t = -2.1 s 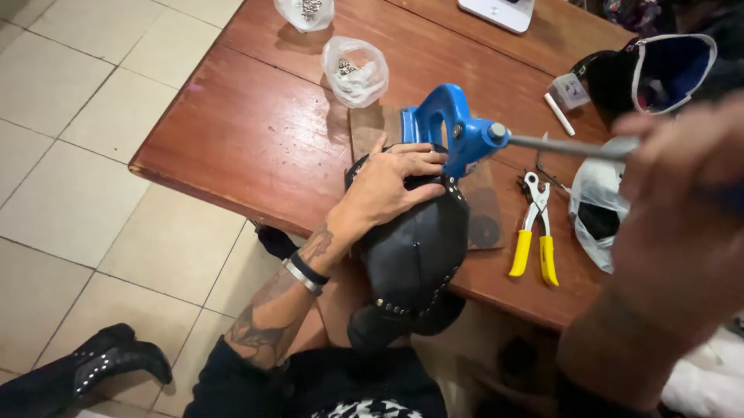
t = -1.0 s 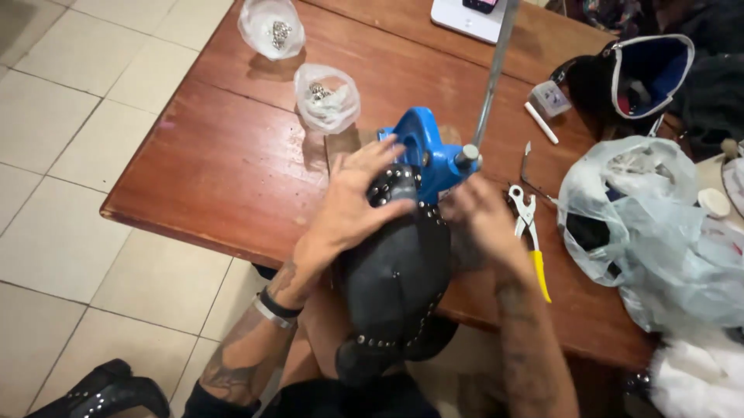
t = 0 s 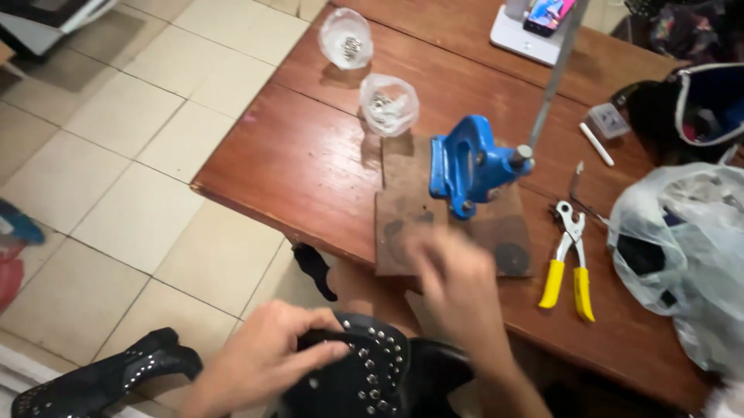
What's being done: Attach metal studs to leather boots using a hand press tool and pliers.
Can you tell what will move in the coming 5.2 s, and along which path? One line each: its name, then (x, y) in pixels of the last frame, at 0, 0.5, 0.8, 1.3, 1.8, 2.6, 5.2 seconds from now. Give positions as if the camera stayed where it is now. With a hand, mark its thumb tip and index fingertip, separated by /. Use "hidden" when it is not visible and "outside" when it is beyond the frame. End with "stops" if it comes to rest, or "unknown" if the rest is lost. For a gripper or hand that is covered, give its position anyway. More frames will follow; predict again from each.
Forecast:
black studded leather boot: (366, 374) (318, 363) (318, 386) outside outside outside hidden
left hand: (343, 351)/(345, 334) (292, 370)/(291, 339) (304, 406)/(302, 365) (329, 413)/(325, 383) (344, 402)/(319, 391) (341, 410)/(324, 397) (334, 76)/(337, 63)
right hand: (412, 252)/(408, 239) (375, 75)/(373, 75) (373, 87)/(368, 83) (363, 360)/(355, 355) (359, 384)/(356, 387) (376, 385)/(361, 393) unknown

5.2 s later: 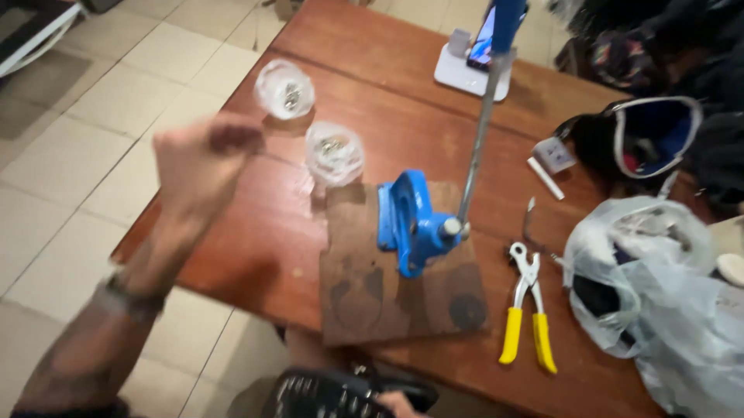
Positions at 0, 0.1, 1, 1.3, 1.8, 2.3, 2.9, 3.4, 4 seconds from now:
black studded leather boot: hidden hidden outside outside outside outside outside outside (392, 354)
left hand: (256, 142)/(259, 129) (255, 240)/(255, 222) outside outside outside outside outside outside/(291, 396) (402, 263)/(395, 262)

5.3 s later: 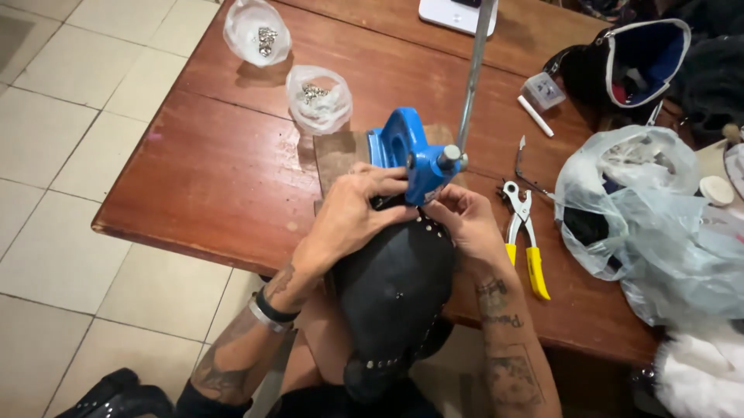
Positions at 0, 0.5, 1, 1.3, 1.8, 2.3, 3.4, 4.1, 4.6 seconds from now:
black studded leather boot: (393, 293) (390, 299) (393, 297) (394, 300) (388, 305) (392, 299) outside (244, 410) outside
metal lever of blue hand press: (475, 70) (475, 70) (475, 70) (484, 67) (499, 278) (498, 113) (461, 67) stops
left hand: (409, 212)/(409, 187) (404, 219)/(410, 195) (407, 225)/(408, 200) (405, 229)/(407, 202) (402, 232)/(406, 204) (403, 223)/(404, 200) (282, 350)/(278, 344) (219, 384)/(214, 368) outside/(236, 395)
right hand: (427, 205)/(425, 203) (423, 211)/(421, 206) (460, 164)/(462, 146) outside outside/(576, 396) (698, 182)/(675, 118) (349, 335)/(350, 313) (300, 87)/(305, 88) (304, 246)/(306, 231)

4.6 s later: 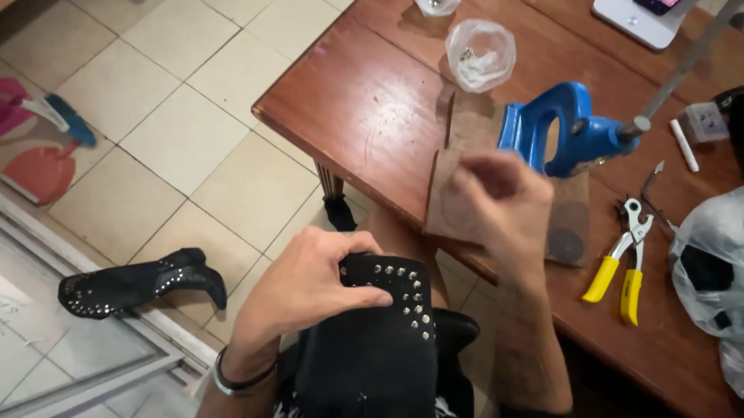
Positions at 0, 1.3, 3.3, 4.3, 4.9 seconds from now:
black studded leather boot: (370, 343) (388, 358) (291, 257) (370, 372) (363, 367)
left hand: (386, 297)/(378, 268) (400, 307)/(373, 278) (274, 276)/(257, 262) (406, 381)/(400, 378) (403, 399)/(397, 381)
right hand: (460, 170)/(465, 158) (427, 288)/(448, 266) outside (431, 378)/(430, 368) (430, 377)/(430, 365)

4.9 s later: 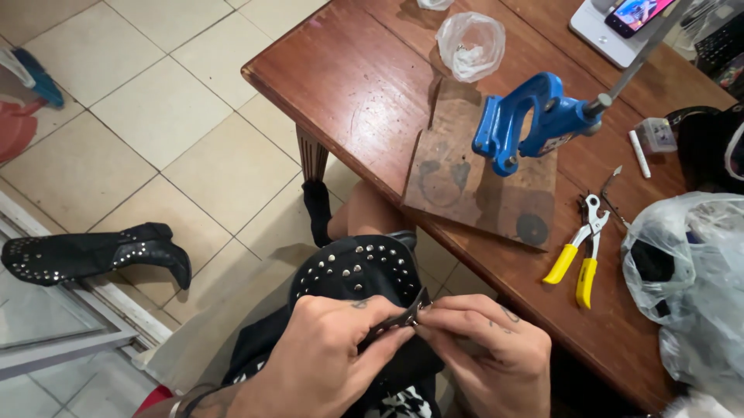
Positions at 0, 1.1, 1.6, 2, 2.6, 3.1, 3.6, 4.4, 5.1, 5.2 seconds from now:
black studded leather boot: (366, 311) (476, 218) (472, 216) (468, 222) (468, 218) (469, 225) (468, 218) (461, 224) stops
left hand: (407, 336)/(401, 321) (515, 154)/(509, 157) (515, 149)/(518, 132) (511, 163)/(519, 147) (511, 166)/(519, 152) (511, 170)/(516, 155) (513, 158)/(526, 130) (507, 149)/(514, 140) (508, 166)/(514, 149) (509, 167)/(517, 152)
right hand: (426, 328)/(429, 314) (532, 177)/(522, 184) (521, 176)/(521, 186) (516, 178)/(514, 187) (626, 95)/(647, 59) outside (519, 168)/(517, 160) (519, 171)/(517, 166) (536, 161)/(537, 154) (598, 122)/(593, 119)

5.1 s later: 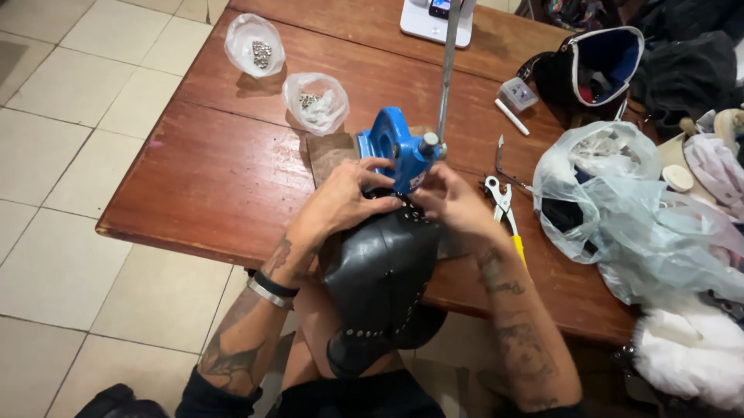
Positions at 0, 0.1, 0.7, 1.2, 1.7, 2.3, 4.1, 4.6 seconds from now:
black studded leather boot: (381, 276) (378, 279) (378, 277) (380, 276) (379, 269) (376, 299) (262, 371) (247, 395)
metal lever of blue hand press: (448, 67) (448, 67) (513, 139) (471, 212) (483, 76) (434, 46) stops
left hand: (395, 207)/(394, 186) (395, 209)/(397, 189) (394, 210)/(393, 191) (393, 211)/(394, 192) (393, 206)/(392, 185) (384, 237)/(379, 204) (201, 408)/(221, 389) outside/(198, 413)
right hand: (419, 187)/(419, 178) (448, 137)/(445, 133) (686, 100)/(596, 146) (547, 353)/(516, 344) (560, 161)/(548, 176) (420, 248)/(416, 252) (304, 93)/(306, 92) (299, 95)/(305, 92)

